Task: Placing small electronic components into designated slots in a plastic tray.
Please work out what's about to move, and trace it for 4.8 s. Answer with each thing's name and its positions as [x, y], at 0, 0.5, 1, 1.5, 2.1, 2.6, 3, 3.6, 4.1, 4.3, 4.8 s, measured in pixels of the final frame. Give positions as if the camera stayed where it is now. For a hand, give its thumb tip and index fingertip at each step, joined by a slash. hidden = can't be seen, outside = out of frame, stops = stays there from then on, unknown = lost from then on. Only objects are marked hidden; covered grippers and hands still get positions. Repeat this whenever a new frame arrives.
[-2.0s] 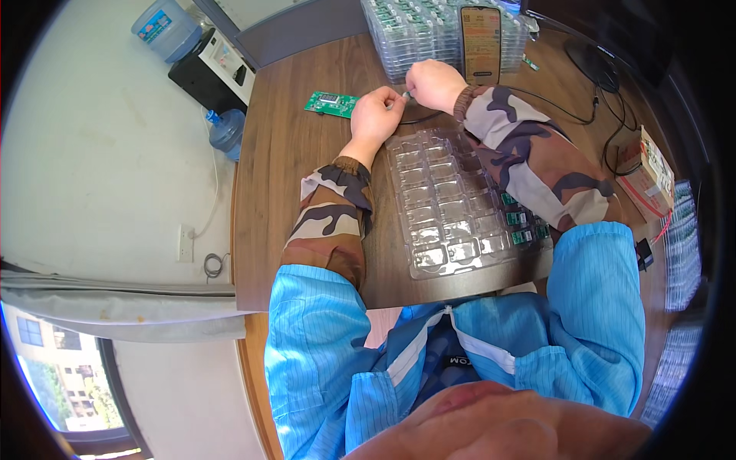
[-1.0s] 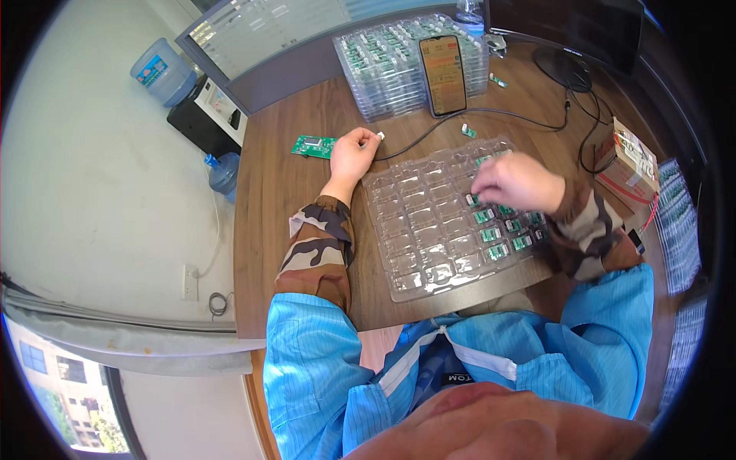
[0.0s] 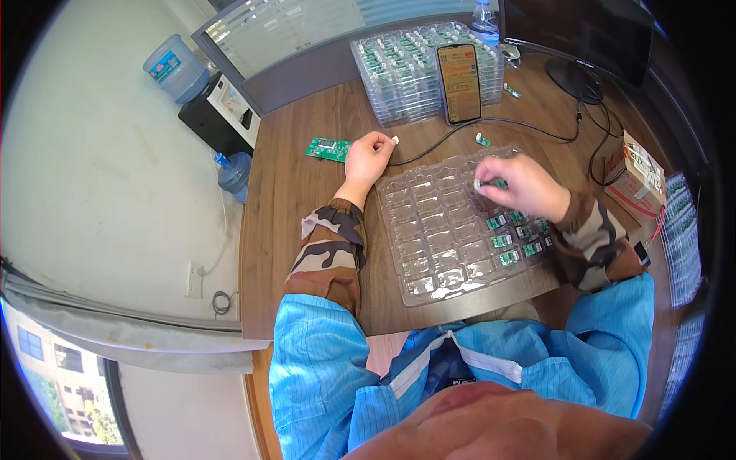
small green circuit module: [480, 185] [396, 123] [396, 123] [395, 123] [391, 126] [392, 126] [393, 130] stops
right hand: [483, 191]/[482, 180] [401, 126]/[397, 120] [400, 124]/[397, 119] [399, 124]/[396, 119] [395, 127]/[391, 123] [451, 146]/[449, 131] [638, 257]/[644, 239] stops

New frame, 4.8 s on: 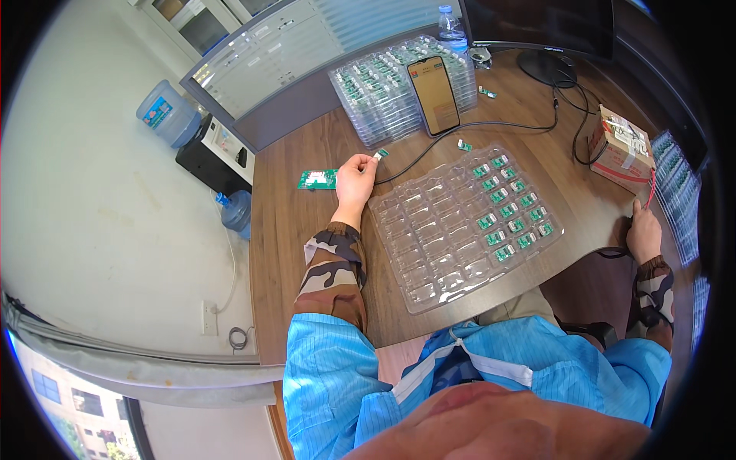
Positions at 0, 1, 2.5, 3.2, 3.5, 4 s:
white cable connector: [376, 158] [374, 159] [372, 163] [358, 162] [356, 163] [353, 167]
small green circuit module: [465, 145] [465, 145] [463, 147] [630, 199] hidden [690, 185]
small green circuit module: [380, 154] [378, 155] [376, 159] [362, 158] [359, 159] [356, 163]
right hand: [638, 223]/[638, 210] [562, 139]/[563, 119] [459, 143]/[456, 138] [633, 204]/[630, 191] [697, 176]/[696, 176] [688, 181]/[691, 184]

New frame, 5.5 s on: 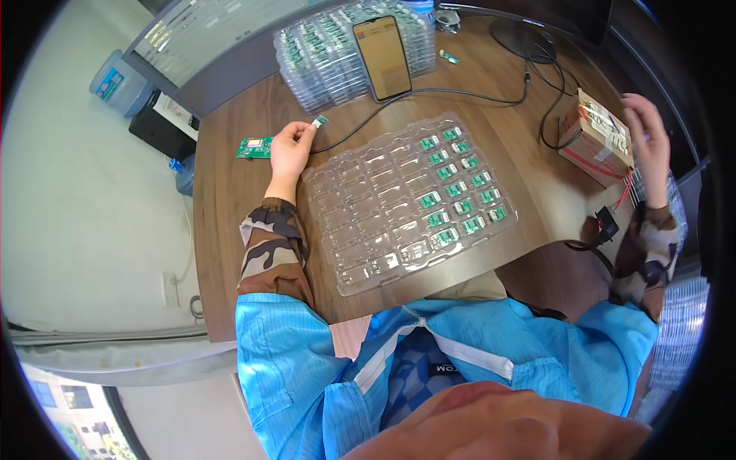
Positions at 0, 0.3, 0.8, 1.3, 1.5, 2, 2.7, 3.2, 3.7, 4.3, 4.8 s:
right hand: [628, 114]/[625, 102] [483, 120]/[479, 111] [473, 127]/[469, 122] [474, 133]/[470, 125] [474, 134]/[470, 126] [475, 135]/[470, 128] [480, 136]/[480, 120] unknown

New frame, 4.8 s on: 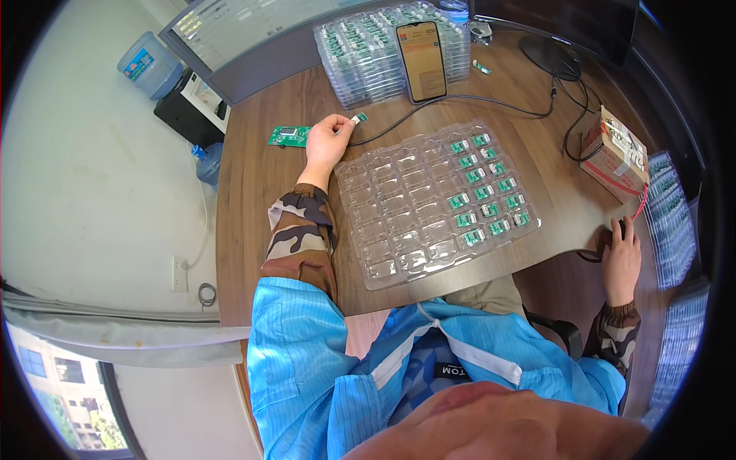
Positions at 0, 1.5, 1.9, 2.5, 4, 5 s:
right hand: [614, 247]/[617, 221] [616, 226]/[618, 221] [615, 225]/[618, 221] [616, 225]/[618, 222] [616, 227]/[618, 220] [369, 115]/[366, 106]

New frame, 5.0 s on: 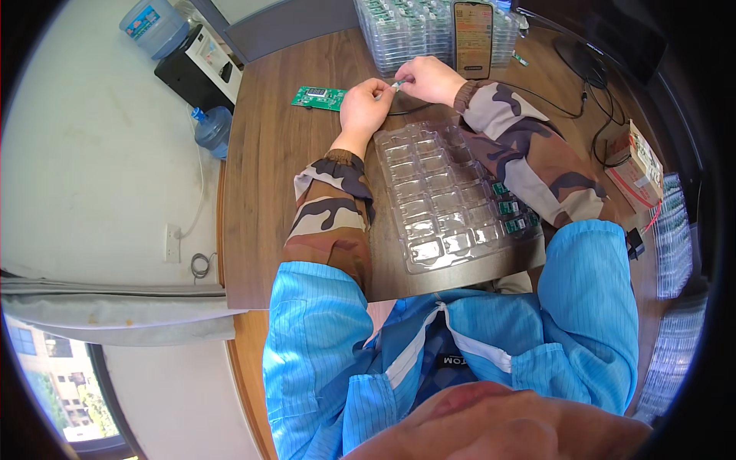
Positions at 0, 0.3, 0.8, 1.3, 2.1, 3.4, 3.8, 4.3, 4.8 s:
small green circuit module: [399, 84] [392, 84] [461, 100] [467, 101] stops
small green circuit module: [500, 189] [500, 189] [500, 189] [500, 189] [500, 189] [407, 71] [395, 73] [394, 81] [394, 79]
right hand: [402, 84]/[398, 75] [399, 84]/[395, 81] [464, 97]/[464, 95] [465, 89]/[461, 87] [510, 134]/[508, 130] [412, 66]/[409, 67] [399, 69]/[396, 70] [396, 79]/[396, 73] [535, 116]/[533, 109]

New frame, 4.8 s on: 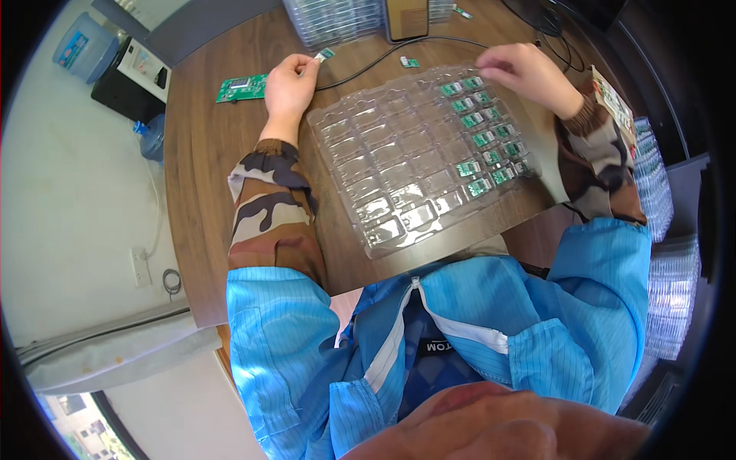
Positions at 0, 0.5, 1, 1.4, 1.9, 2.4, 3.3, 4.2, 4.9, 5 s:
small green circuit module: [327, 53] [322, 55] [324, 60] [322, 58] [322, 61] stops
right hand: [488, 73]/[485, 65] [603, 190]/[607, 176] [605, 190]/[605, 187] [603, 188]/[602, 187] [603, 188]/[602, 182] [607, 195]/[604, 179] [613, 178]/[618, 154] [414, 19]/outside [406, 74]/[398, 70] [406, 69]/[398, 65]

